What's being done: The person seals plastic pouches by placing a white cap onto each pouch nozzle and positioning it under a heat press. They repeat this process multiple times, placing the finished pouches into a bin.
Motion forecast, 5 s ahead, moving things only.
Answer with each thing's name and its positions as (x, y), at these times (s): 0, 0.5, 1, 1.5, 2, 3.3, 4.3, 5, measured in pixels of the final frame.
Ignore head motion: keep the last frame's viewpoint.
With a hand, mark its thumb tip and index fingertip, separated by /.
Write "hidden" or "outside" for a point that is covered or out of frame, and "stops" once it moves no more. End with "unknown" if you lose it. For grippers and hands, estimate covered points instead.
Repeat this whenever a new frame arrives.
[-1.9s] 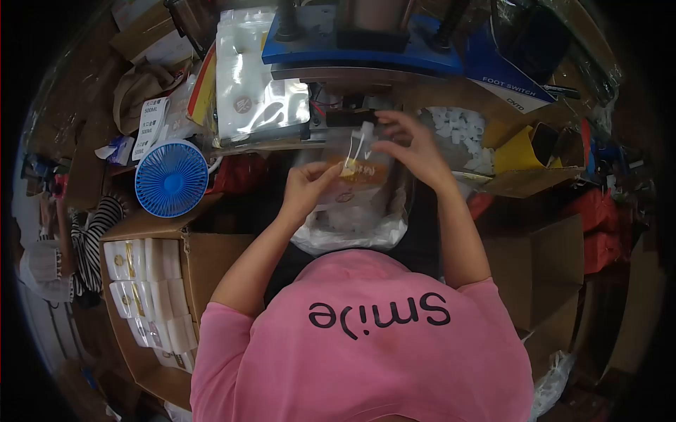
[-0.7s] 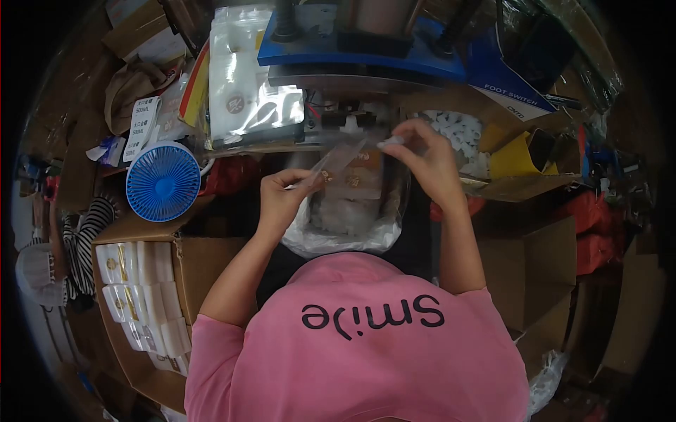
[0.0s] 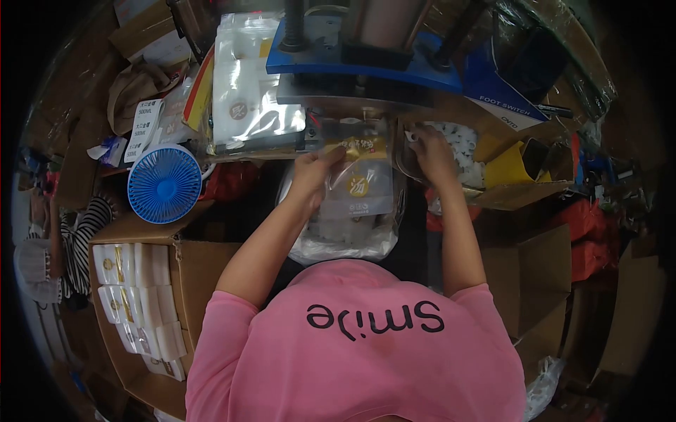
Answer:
clear pouch with gold label: (258, 93) (259, 118) (342, 205) (356, 167) (350, 159) hidden hidden hidden
clear pouch with gold label: hidden hidden (256, 93) (256, 93) (260, 121) (348, 160) hidden hidden
clear pouch with gold label: hidden hidden hidden hidden hidden (254, 92) (345, 181) (353, 162)
white spout cap: (412, 135) (417, 139) (355, 174) hidden hidden hidden hidden hidden
white spout cap: hidden hidden hidden hidden hidden (418, 154) (354, 133) (351, 138)
left hand: (341, 143)/(346, 151) (261, 159)/(259, 145) (330, 199)/(329, 197) (340, 144)/(344, 152) (258, 154)/(258, 147) (311, 128)/(303, 125) (338, 173)/(337, 180) (282, 153)/(270, 127)
right hand: (414, 142)/(414, 131) (416, 148)/(415, 137) (363, 181)/(356, 166) (437, 145)/(440, 134) (434, 149)/(433, 134) (420, 161)/(421, 146) (378, 144)/(382, 131) (410, 141)/(412, 125)

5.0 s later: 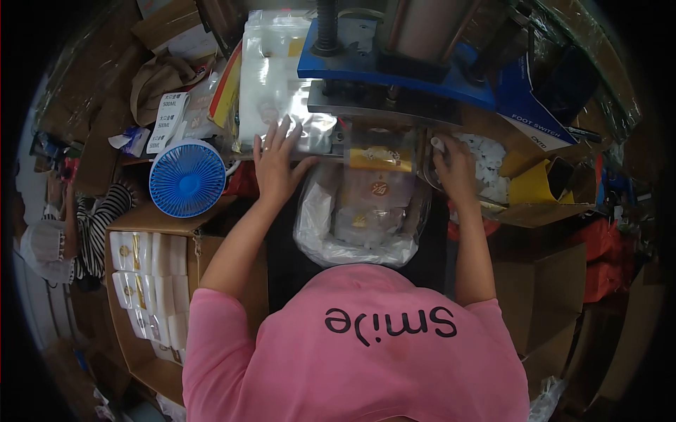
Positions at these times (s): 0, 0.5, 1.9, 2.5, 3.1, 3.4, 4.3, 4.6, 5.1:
clear pouch with gold label: (285, 105) (364, 193) (377, 175) hidden hidden hidden hidden hidden hidden
clear pouch with gold label: hidden (288, 96) (332, 166) (381, 171) (377, 170) hidden hidden hidden hidden
clear pouch with gold label: hidden hidden (285, 91) (285, 91) (285, 114) (351, 183) (373, 171) (368, 166) hidden
clear pouch with gold label: hidden hidden hidden hidden hidden (283, 86) (283, 86) (280, 98) (381, 186)
white spout cap: (437, 143) (392, 177) (379, 130) hidden hidden hidden hidden hidden hidden
white spout cap: hidden hidden (423, 160) (381, 125) (381, 130) (382, 133) hidden hidden hidden
white spout cap: hidden hidden hidden hidden (447, 163) (400, 166) hidden hidden hidden
white spout cap: hidden hidden hidden hidden hidden hidden hidden (445, 148) (404, 176)
left hand: (309, 156)/(298, 128) (349, 198)/(346, 194) (326, 184)/(326, 180) (367, 154)/(368, 160) (294, 158)/(288, 139) (332, 188)/(332, 185) (344, 137)/(336, 131) (298, 160)/(292, 140) (354, 200)/(352, 192)
right hand: (438, 151)/(441, 135) (400, 186)/(395, 169) (423, 165)/(422, 150) (441, 167)/(445, 159) (442, 168)/(443, 160) (406, 171)/(407, 158) (441, 155)/(443, 144) (443, 150)/(445, 140) (407, 175)/(407, 165)

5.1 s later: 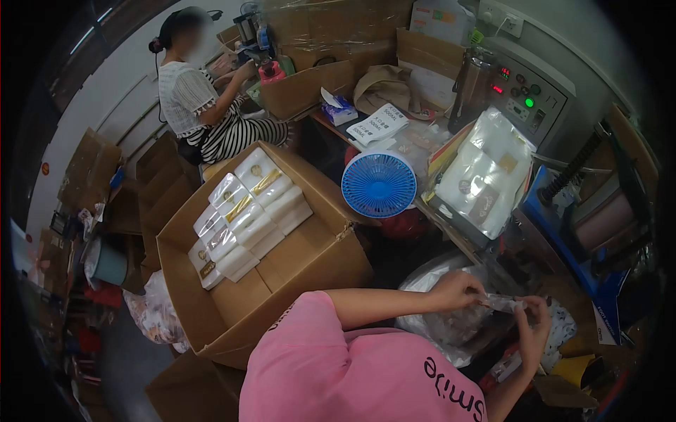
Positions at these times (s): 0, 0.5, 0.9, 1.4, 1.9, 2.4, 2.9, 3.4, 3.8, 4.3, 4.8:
clear pouch with gold label: (496, 303) (474, 306) (493, 294) (498, 288) hidden hidden hidden hidden hidden hidden hidden
clear pouch with gold label: (481, 185) (481, 185) (481, 185) (484, 185) (488, 269) (483, 306) (498, 289) (495, 286) hidden hidden hidden
clear pouch with gold label: hidden hidden hidden hidden (480, 187) (480, 187) (480, 187) (473, 192) (493, 292) (481, 309) (495, 296)
white spout cap: (521, 306) (504, 303) (523, 263) hidden hidden hidden hidden hidden hidden hidden hidden
white spout cap: hidden hidden hidden (531, 319) (540, 310) (511, 287) hidden hidden hidden hidden hidden
white spout cap: hidden hidden hidden hidden hidden hidden hidden (536, 326) (518, 313) (512, 303) (524, 262)
left hand: (477, 299)/(479, 293) (474, 309)/(473, 308) (502, 279)/(496, 284) (485, 237)/(485, 212) (477, 273)/(477, 271) (486, 298)/(481, 299) (507, 272)/(500, 277) (460, 239)/(467, 226) (485, 292)/(484, 289) (475, 304)/(472, 302) (508, 280)/(502, 282)
right hand: (523, 306)/(527, 300) (506, 308)/(511, 299) (543, 316)/(548, 313) (530, 324)/(533, 311) (540, 315)/(545, 307) (513, 304)/(522, 292) (531, 328)/(539, 319) (540, 324)/(542, 317) (519, 313)/(528, 295) (511, 307)/(517, 292) (542, 304)/(549, 298)

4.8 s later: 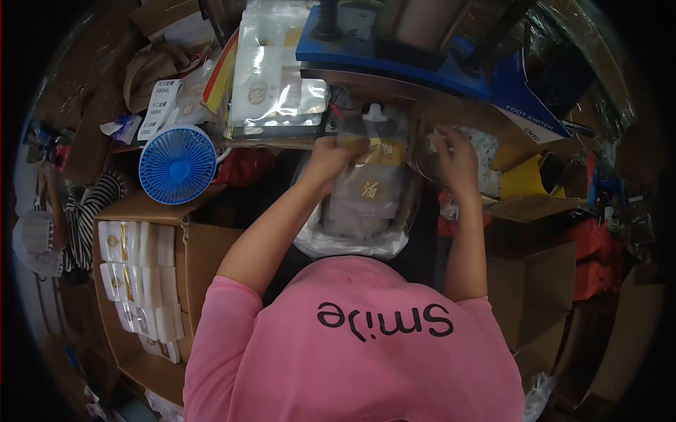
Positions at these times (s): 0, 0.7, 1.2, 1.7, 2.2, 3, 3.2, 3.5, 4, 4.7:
clear pouch with gold label: (278, 79) (275, 104) (357, 188) (375, 162) (369, 156) hidden hidden hidden hidden hidden
clear pouch with gold label: hidden hidden (280, 77) (280, 77) (280, 97) (363, 176) (375, 160) (367, 152) (367, 152) hidden
clear pouch with gold label: hidden hidden hidden hidden hidden (279, 75) (279, 75) (279, 75) (286, 113) (365, 170)
white spout cap: hidden (433, 148) (376, 170) (374, 113) hidden hidden hidden hidden hidden hidden
white spout cap: hidden hidden hidden hidden (435, 141) (375, 128) (376, 111) hidden hidden hidden
white spout cap: hidden hidden hidden hidden hidden hidden hidden (437, 158) (463, 153) (376, 122)
left hand: (368, 143)/(365, 149) (277, 137)/(278, 130) (352, 194)/(353, 189) (364, 136)/(365, 145) (297, 133)/(287, 113) (351, 161)/(352, 165) (359, 137)/(362, 146) (344, 127)/(341, 128) (284, 139)/(285, 133) (356, 155)/(356, 159)
right hand: (433, 140)/(437, 129) (433, 154)/(432, 145) (380, 173)/(379, 166) (445, 137)/(447, 124) (436, 144)/(437, 136) (404, 147)/(409, 131) (454, 156)/(462, 146) (436, 163)/(440, 149) (454, 151)/(453, 143) (420, 137)/(419, 128)

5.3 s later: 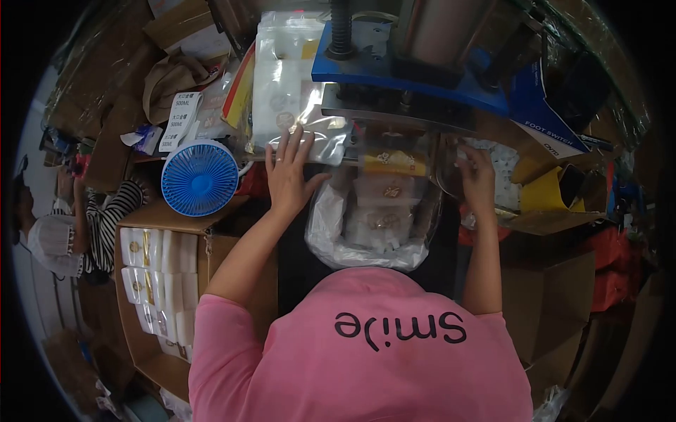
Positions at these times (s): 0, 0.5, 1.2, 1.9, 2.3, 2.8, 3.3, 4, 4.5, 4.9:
clear pouch with gold label: (301, 116) (367, 194) (395, 176) (392, 173) hidden hidden hidden hidden hidden hidden
clear pouch with gold label: hidden (300, 93) (300, 93) (322, 150) (384, 212) (392, 180) (392, 169) hidden hidden hidden
clear pouch with gold label: hidden hidden hidden hidden (299, 95) (299, 95) (303, 142) (388, 182) (391, 175) (391, 175)
clear pouch with gold label: hidden hidden hidden hidden hidden hidden hidden (299, 95) (296, 97) (343, 162)
white spout cap: (463, 153) (404, 173) hidden hidden hidden hidden hidden hidden hidden hidden
white spout cap: hidden hidden (464, 149) (445, 157) (399, 170) hidden hidden hidden hidden hidden
white spout cap: hidden hidden hidden hidden hidden hidden (458, 162) (392, 133) hidden hidden
white spout cap: hidden hidden hidden hidden hidden hidden hidden hidden (451, 164) (436, 158)
left hand: (323, 166)/(311, 139) (343, 200)/(343, 199) (380, 152)/(384, 161) (315, 170)/(316, 163) (369, 195)/(370, 194) (377, 158)/(376, 162) (305, 162)/(306, 158) (377, 168)/(377, 173) (329, 132)/(313, 109) (326, 176)/(328, 174)
right hand: (460, 161)/(462, 146) (409, 176)/(410, 161) (464, 153)/(469, 142) (450, 159)/(453, 149) (407, 180)/(405, 166) (475, 181)/(480, 171) (458, 165)/(457, 155) (453, 155)/(458, 143) (452, 167)/(453, 157) (434, 162)/(440, 153)

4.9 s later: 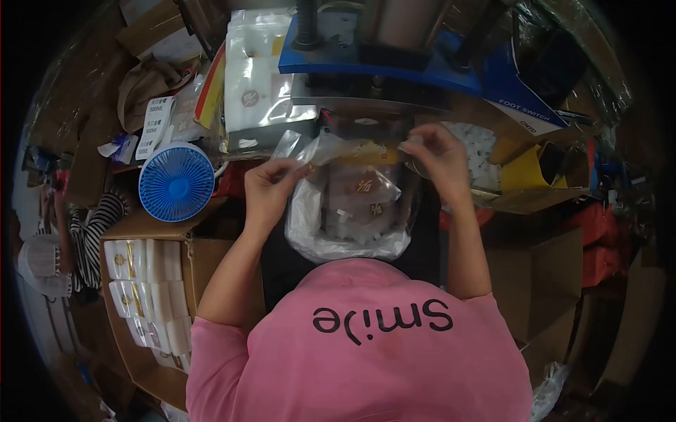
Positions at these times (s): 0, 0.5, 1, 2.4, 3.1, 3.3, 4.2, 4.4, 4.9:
clear pouch with gold label: (317, 153) (360, 173) (362, 159) hidden hidden hidden hidden hidden hidden
clear pouch with gold label: (269, 84) (269, 84) (269, 84) (365, 168) (366, 172) hidden hidden hidden hidden
clear pouch with gold label: hidden hidden hidden (268, 83) (329, 159) (360, 198) (368, 163) (368, 163) hidden
clear pouch with gold label: hidden hidden hidden hidden (268, 85) (268, 85) (268, 85) (269, 118) (356, 205)
white spout cap: (411, 142) (364, 123) hidden hidden hidden hidden hidden hidden hidden
white spout cap: hidden hidden (438, 168) hidden (366, 124) hidden hidden hidden hidden
white spout cap: hidden hidden hidden (448, 147) (429, 139) (377, 172) hidden hidden hidden
white spout cap: hidden hidden hidden hidden hidden hidden (437, 158) (433, 151) (367, 173)
left hand: (301, 169)/(302, 166) (352, 158)/(354, 166) (315, 116)/(303, 102) (350, 147)/(350, 152) (317, 177)/(317, 175) (341, 199)/(342, 197) (298, 128)/(281, 103) (266, 153)/(268, 147) (341, 198)/(343, 195)
right hand: (409, 147)/(414, 137) (406, 141)/(413, 128) (442, 171)/(441, 163) (447, 151)/(453, 141) (426, 145)/(429, 131) (379, 179)/(377, 159) (429, 155)/(431, 150) (435, 155)/(437, 146) (373, 178)/(367, 165)

